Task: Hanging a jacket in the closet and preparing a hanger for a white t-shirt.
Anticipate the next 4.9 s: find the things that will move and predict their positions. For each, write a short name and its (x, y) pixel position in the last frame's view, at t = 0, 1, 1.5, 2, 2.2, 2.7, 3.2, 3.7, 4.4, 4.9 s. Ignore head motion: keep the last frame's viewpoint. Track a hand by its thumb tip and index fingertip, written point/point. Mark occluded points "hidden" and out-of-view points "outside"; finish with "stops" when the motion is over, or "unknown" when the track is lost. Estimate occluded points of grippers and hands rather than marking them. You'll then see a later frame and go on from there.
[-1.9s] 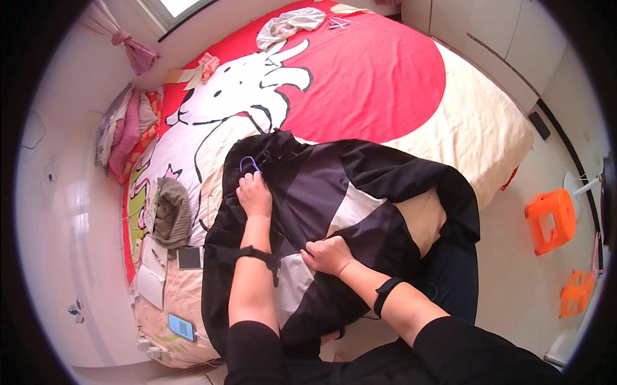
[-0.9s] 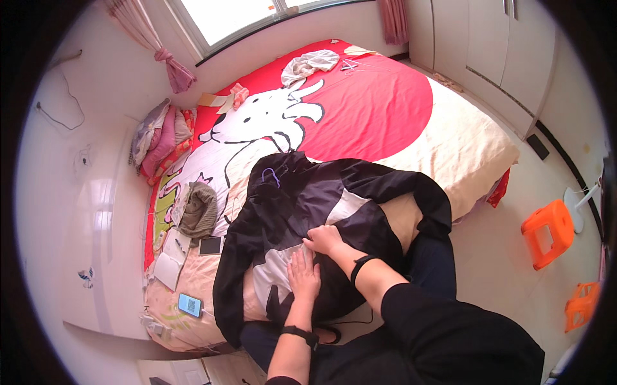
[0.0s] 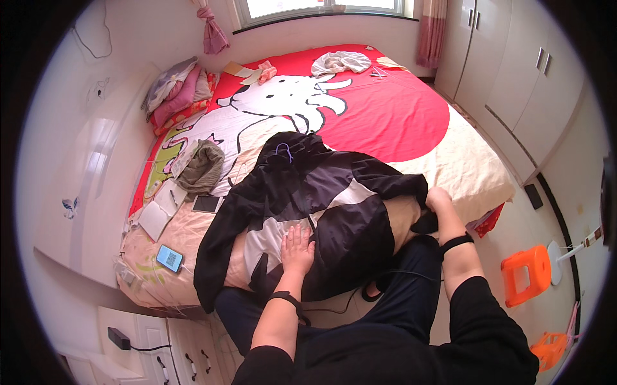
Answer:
black and grey hooded jacket: (310, 210) (301, 216) (298, 208) (301, 217) (301, 217) (305, 227) (306, 231) (306, 223) (309, 224) (308, 228)
left hand: (312, 241)/(306, 225) (219, 241)/(206, 233) (175, 230)/(173, 226) (256, 220)/(249, 208) (243, 224)/(238, 223) (252, 264)/(247, 269) (251, 264)/(249, 270) (358, 272)/(354, 270) (382, 288)/(365, 290) (368, 297)/(360, 300)
right hand: (431, 202)/(432, 200) (336, 181)/(346, 167) (330, 184)/(340, 169) (321, 196)/(326, 180) (335, 197)/(338, 187) (372, 233)/(381, 228) (388, 229)/(387, 228) (370, 269)/(374, 274) (382, 284)/(383, 288) (373, 273)/(374, 277)

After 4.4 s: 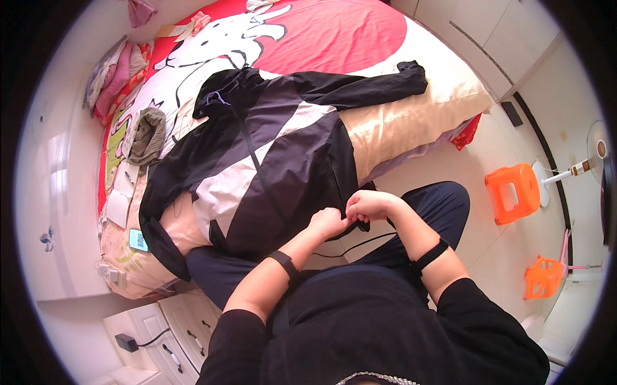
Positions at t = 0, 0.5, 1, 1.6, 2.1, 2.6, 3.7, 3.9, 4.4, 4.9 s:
black and grey hooded jacket: (258, 159) (258, 163) (256, 165) (256, 166) (255, 166) (254, 161) (253, 148) (259, 146) (269, 139) (269, 138)
left hand: (353, 217)/(335, 222) (338, 230)/(329, 236) (333, 236)/(327, 234) (329, 238)/(324, 235) (223, 207)/(218, 201) (212, 224)/(201, 207) (232, 210)/(236, 200) (261, 213)/(253, 198) (264, 212)/(268, 207) (236, 196)/(245, 190)
right hand: (349, 213)/(352, 217) (335, 201)/(337, 206) (331, 178)/(332, 183) (319, 167)/(320, 173) (327, 159)/(346, 147) (324, 132)/(332, 127) (274, 144)/(280, 141) (278, 141)/(285, 138) (281, 142)/(285, 133) (276, 183)/(266, 173)

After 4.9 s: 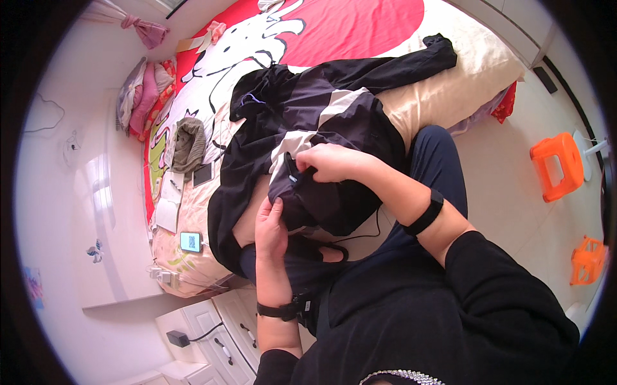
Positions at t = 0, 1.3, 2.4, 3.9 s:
black and grey hooded jacket: (304, 135) (301, 143) (295, 148) (288, 151)
left hand: (278, 196)/(286, 189) (308, 216)/(304, 212) (305, 223)/(299, 228) (301, 231)/(297, 244)
right hand: (316, 179)/(305, 170) (309, 204)/(309, 201) (297, 211)/(297, 211) (279, 202)/(281, 200)

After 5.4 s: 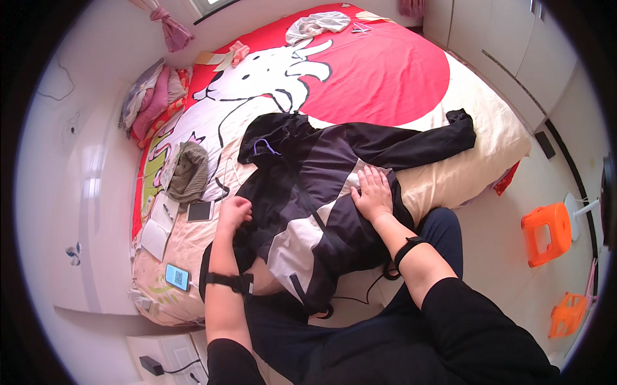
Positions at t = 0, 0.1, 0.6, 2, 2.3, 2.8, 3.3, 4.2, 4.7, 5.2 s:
black and grey hooded jacket: (313, 207) (313, 207) (313, 191) (325, 225) (333, 229) (335, 228) (315, 227) (301, 187) (293, 138) outside
purple hanger: (269, 149) (269, 149) (269, 149) (315, 209) (333, 232) (338, 229) (329, 223) (315, 218) (282, 169) (268, 63)
left hand: (244, 201)/(245, 201) (245, 174)/(246, 171) (265, 152)/(271, 147) (233, 254)/(223, 228) (282, 261)/(283, 242) (278, 243)/(272, 224) (337, 264)/(330, 260) (298, 193)/(292, 193) (256, 78)/(249, 83) unknown
right hand: (349, 186)/(358, 167) (355, 181)/(363, 164) (354, 180)/(360, 163) (399, 164)/(398, 158) (379, 193)/(372, 171) (367, 180)/(365, 165) (342, 219)/(328, 208) (311, 161)/(312, 164) (287, 106)/(293, 106) unknown

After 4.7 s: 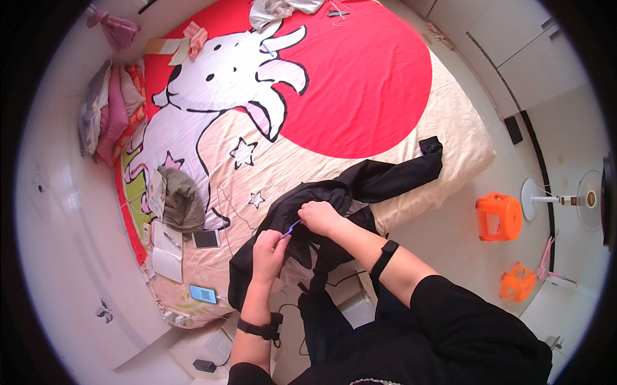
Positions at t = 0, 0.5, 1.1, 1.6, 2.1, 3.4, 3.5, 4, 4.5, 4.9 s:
black and grey hooded jacket: (304, 226) (381, 265) hidden hidden (578, 321) outside outside outside hidden hidden
purple hanger: (290, 229) (450, 308) hidden hidden hidden hidden hidden hidden hidden hidden
left hand: (287, 234)/(282, 237) (463, 329)/(430, 357) unknown
right hand: (303, 220)/(306, 216) (461, 274)/(453, 264) unknown

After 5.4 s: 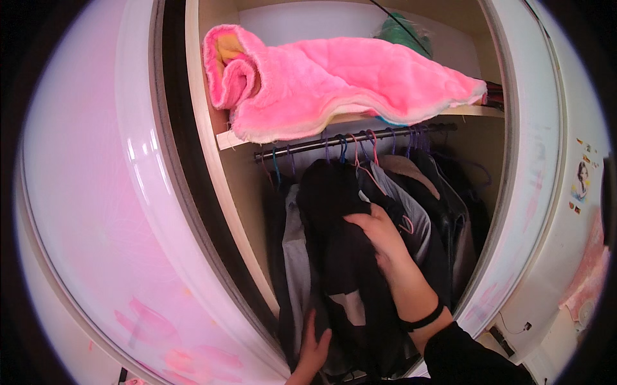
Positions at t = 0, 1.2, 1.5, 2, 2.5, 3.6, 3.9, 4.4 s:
black and grey hooded jacket: (347, 265) (335, 253) (335, 253) (335, 253) (335, 253) hidden hidden hidden
purple hanger: (327, 156) (323, 170) (323, 170) (323, 170) (323, 170) hidden hidden hidden
white t-shirt: (363, 197) (371, 211) (386, 252) (385, 302) (419, 381) hidden hidden hidden
dark purple hanger: hidden hidden hidden (393, 256) (442, 359) hidden hidden hidden
left hand: (330, 330)/(313, 309) (389, 313)/(395, 291) (361, 294)/(344, 267) (342, 301)/(323, 275) (370, 330)/(359, 297) unknown
right hand: (347, 213)/(342, 206) (380, 227)/(383, 212) (378, 209)/(380, 208) (410, 330)/(410, 328) outside unknown

